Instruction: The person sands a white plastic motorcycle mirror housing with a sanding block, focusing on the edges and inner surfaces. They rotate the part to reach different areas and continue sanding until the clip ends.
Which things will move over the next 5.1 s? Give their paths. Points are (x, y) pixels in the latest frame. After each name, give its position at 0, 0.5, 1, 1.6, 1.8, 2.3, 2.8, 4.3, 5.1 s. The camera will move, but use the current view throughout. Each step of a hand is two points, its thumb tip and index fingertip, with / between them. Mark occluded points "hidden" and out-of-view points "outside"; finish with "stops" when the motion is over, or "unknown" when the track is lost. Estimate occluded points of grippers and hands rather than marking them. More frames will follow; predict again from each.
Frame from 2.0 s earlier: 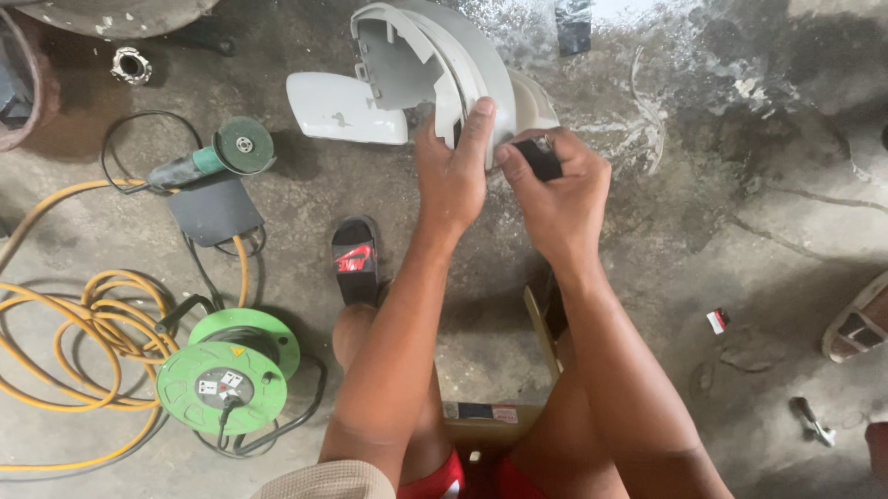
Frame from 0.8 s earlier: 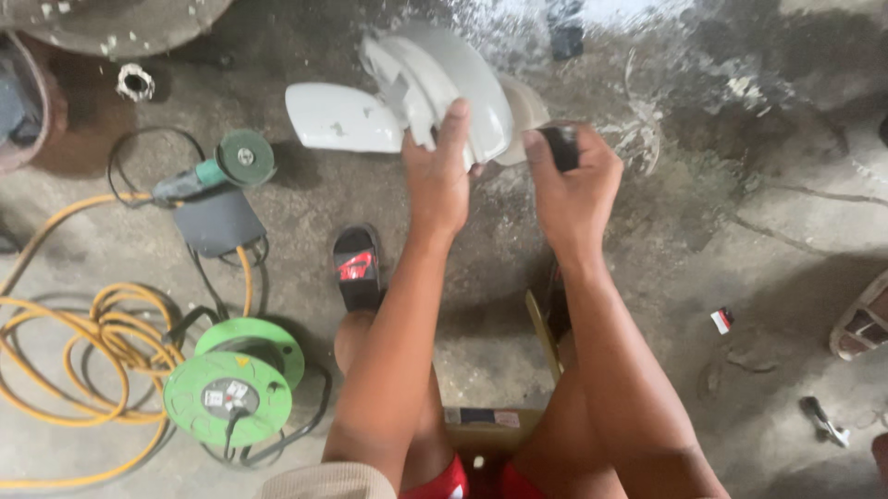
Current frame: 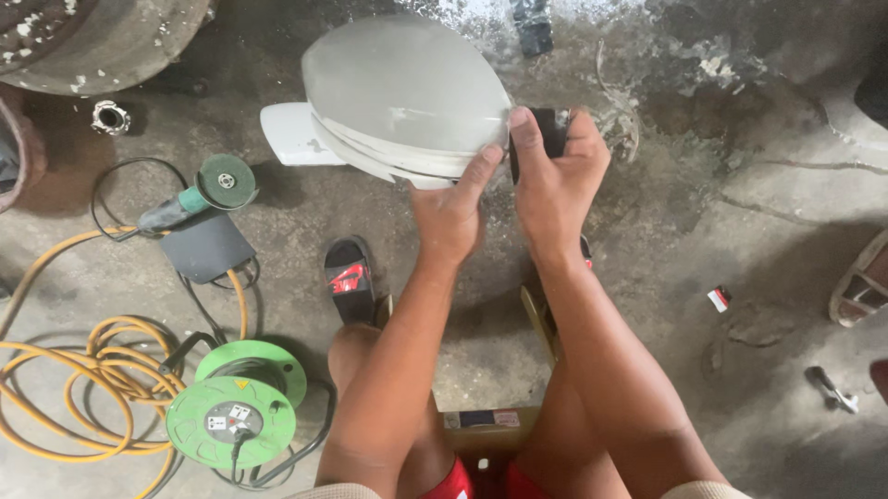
grey-white plastic mirror housing: (407, 100) (400, 100) (406, 95) (419, 104) (414, 103) (423, 106) (444, 118) (421, 105) (428, 106)
black sanding block: (542, 136) (535, 159) (544, 149) (539, 141) (537, 142) (521, 164) (564, 108) (537, 123) (531, 106)
left hand: (491, 153)/(477, 130) (485, 156)/(474, 135) (496, 164)/(486, 138) (493, 160)/(482, 136) (495, 159)/(480, 133) (490, 155)/(482, 135) (498, 166)/(479, 129) (499, 158)/(484, 136) (473, 143)/(447, 107)
right hand: (514, 125)/(522, 147) (513, 132)/(518, 143) (522, 125)/(524, 138) (523, 126)/(531, 139) (511, 126)/(530, 151) (513, 127)/(532, 154) (542, 89)/(547, 117) (524, 123)/(529, 132) (530, 93)/(529, 105)

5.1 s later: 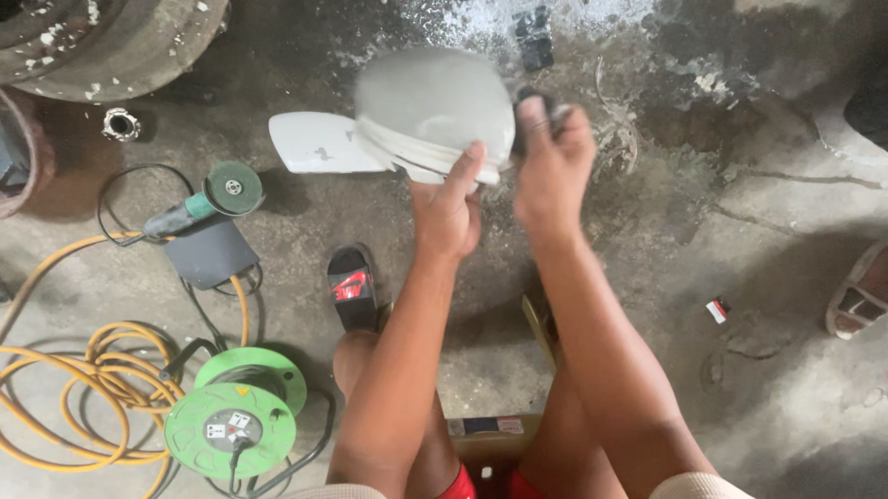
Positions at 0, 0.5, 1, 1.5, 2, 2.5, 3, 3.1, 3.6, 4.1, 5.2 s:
grey-white plastic mirror housing: (434, 115) (425, 117) (421, 128) (415, 137) (407, 152) (413, 162) (399, 166) (407, 165) (401, 173) (395, 168) (399, 149)
black sanding block: (534, 116) (518, 126) (524, 112) (531, 94) hidden hidden hidden hidden hidden hidden hidden
left hand: (478, 150)/(453, 116) (436, 142)/(420, 102) (414, 146)/(414, 112) (443, 125)/(448, 117) (471, 144)/(472, 142) (457, 135)/(451, 131) (440, 134)/(437, 133) (443, 131)/(440, 131) (445, 138)/(438, 134) (433, 137)/(430, 134) (449, 138)/(443, 130)
right hand: (533, 104)/(532, 115) (511, 93)/(516, 86) (448, 111)/(449, 103) (529, 99)/(527, 64) (519, 192)/(496, 145) (506, 193)/(483, 142) (502, 189)/(476, 142) (500, 191)/(476, 142) (498, 189)/(475, 142) (494, 187)/(468, 138) (508, 187)/(487, 133)

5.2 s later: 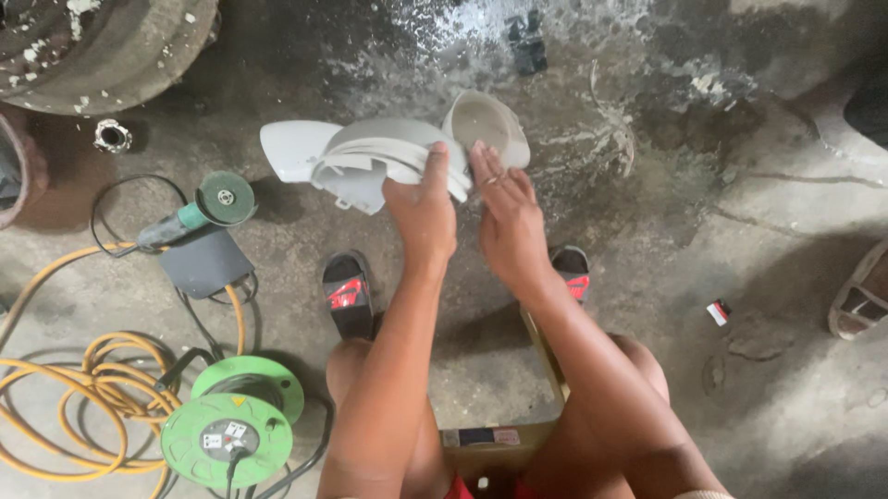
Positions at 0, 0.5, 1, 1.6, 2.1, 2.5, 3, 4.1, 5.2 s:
grey-white plastic mirror housing: (388, 159) (393, 152) (398, 163) (395, 161) (377, 157) (391, 163) (450, 123) (414, 127) (411, 115)
black sanding block: hidden hidden hidden (478, 148) (475, 156) (473, 154) (569, 137) (499, 181) (521, 157)
left hand: (439, 147)/(433, 139) (442, 144)/(438, 138) (436, 145)/(417, 135) (445, 146)/(432, 137) (437, 140)/(426, 133) (444, 145)/(434, 137) (449, 150)/(443, 117) (483, 158)/(470, 145) (511, 174)/(508, 167)
right hand: (499, 196)/(477, 142) (496, 195)/(474, 139) (496, 198)/(469, 147) (498, 197)/(470, 148) (493, 195)/(464, 144) (498, 196)/(471, 143) (570, 124)/(570, 110) (517, 140)/(506, 154) (544, 135)/(511, 155)

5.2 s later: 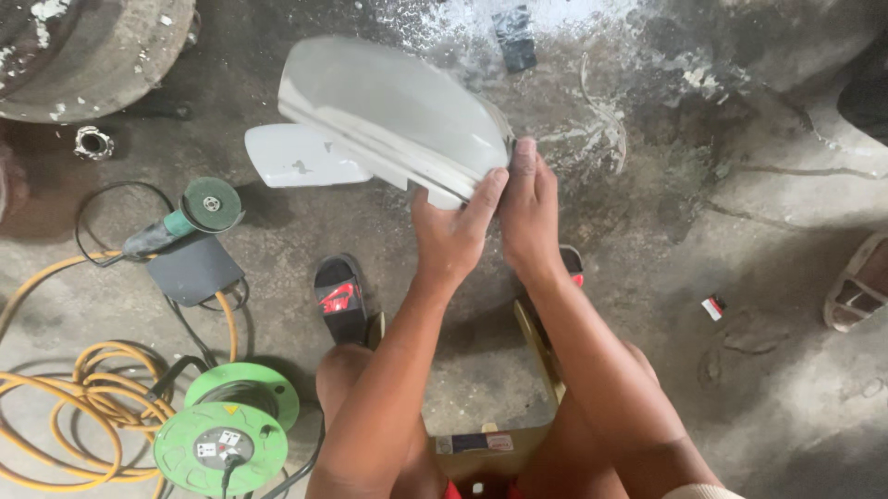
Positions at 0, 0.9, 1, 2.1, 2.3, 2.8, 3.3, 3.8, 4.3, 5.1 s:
grey-white plastic mirror housing: (394, 119) (426, 128) (413, 125) (464, 139) (465, 140) (417, 123) (422, 132) (405, 138) (402, 144) (419, 138)
black sanding block: (509, 159) (525, 151) (518, 167) (569, 121) (575, 124) (524, 164) (542, 164) (523, 172) (512, 185) (538, 146)
left hand: (499, 178)/(496, 170) (495, 181)/(484, 159) (492, 179)/(486, 165) (506, 198)/(493, 166) (479, 182)/(464, 135) (456, 165)/(440, 132) (460, 170)/(442, 137) (470, 168)/(457, 151) (469, 165)/(461, 153) (460, 163)/(439, 139)
right hand: (531, 136)/(499, 157) (548, 122)/(528, 162) (530, 128)/(517, 164) (575, 100)/(556, 137) (586, 113)/(584, 116) (505, 156)/(520, 172) (497, 162)/(524, 180) (501, 155)/(525, 177) (498, 151)/(522, 175) (530, 129)/(535, 150)

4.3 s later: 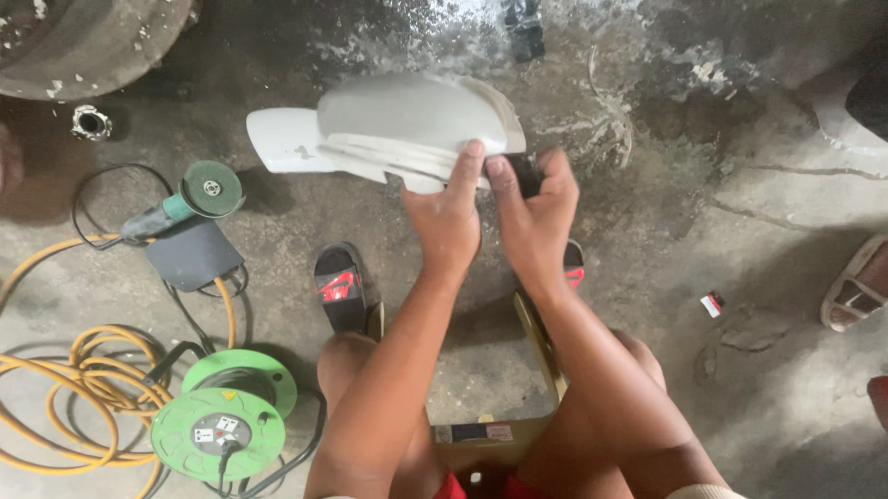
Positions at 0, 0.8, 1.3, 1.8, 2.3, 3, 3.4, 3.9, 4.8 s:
grey-white plastic mirror housing: (409, 130) (427, 124) (400, 122) (497, 146) (377, 134) (400, 117) (415, 142) (466, 156) (494, 151)
black sanding block: (520, 175) (548, 135) (526, 162) (651, 97) (490, 128) (469, 141) (453, 152) (490, 88) (517, 26)
left hand: (478, 153)/(469, 140) (469, 150)/(448, 126) (484, 154)/(476, 140) (461, 161)/(476, 122) (383, 134)/(369, 102) (370, 124)/(393, 112) (364, 101)/(409, 106) (425, 103)/(460, 131) (478, 155)/(500, 166)
right hand: (508, 139)/(531, 165) (541, 117)/(545, 140) (511, 136)/(528, 169) (652, 86)/(657, 90) (477, 103)/(486, 90) (429, 99)/(422, 106) (481, 153)/(434, 145) (486, 88)/(459, 76) (517, 16)/outside

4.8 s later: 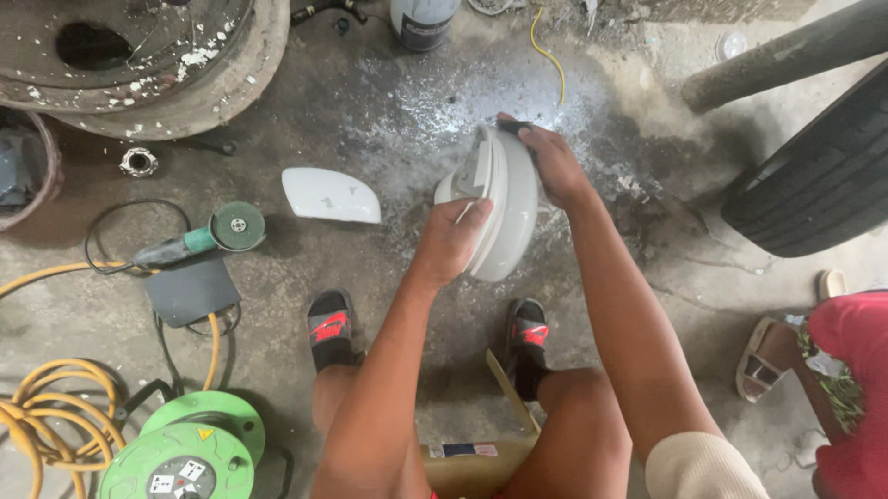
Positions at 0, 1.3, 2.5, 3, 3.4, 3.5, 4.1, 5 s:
grey-white plastic mirror housing: (499, 201) (476, 184) (520, 211) (456, 170) (492, 218) (477, 203) (407, 190) (432, 198)
black sanding block: (515, 128) hidden hidden (482, 233) (548, 179) hidden hidden (446, 181)
left hand: (491, 201)/(501, 214) (461, 195)/(472, 229) (513, 217)/(501, 245) (410, 167)/(444, 175) (459, 203)/(466, 226) (420, 203)/(452, 208) (402, 218)/(394, 210) (363, 171)/(384, 165)
right hand: (516, 121)/(491, 107) (480, 215)/(476, 181) (578, 177)/(576, 153) (481, 251)/(485, 210) (559, 171)/(538, 169) (539, 164)/(527, 178) (440, 195)/(453, 179) (444, 196)/(430, 187)

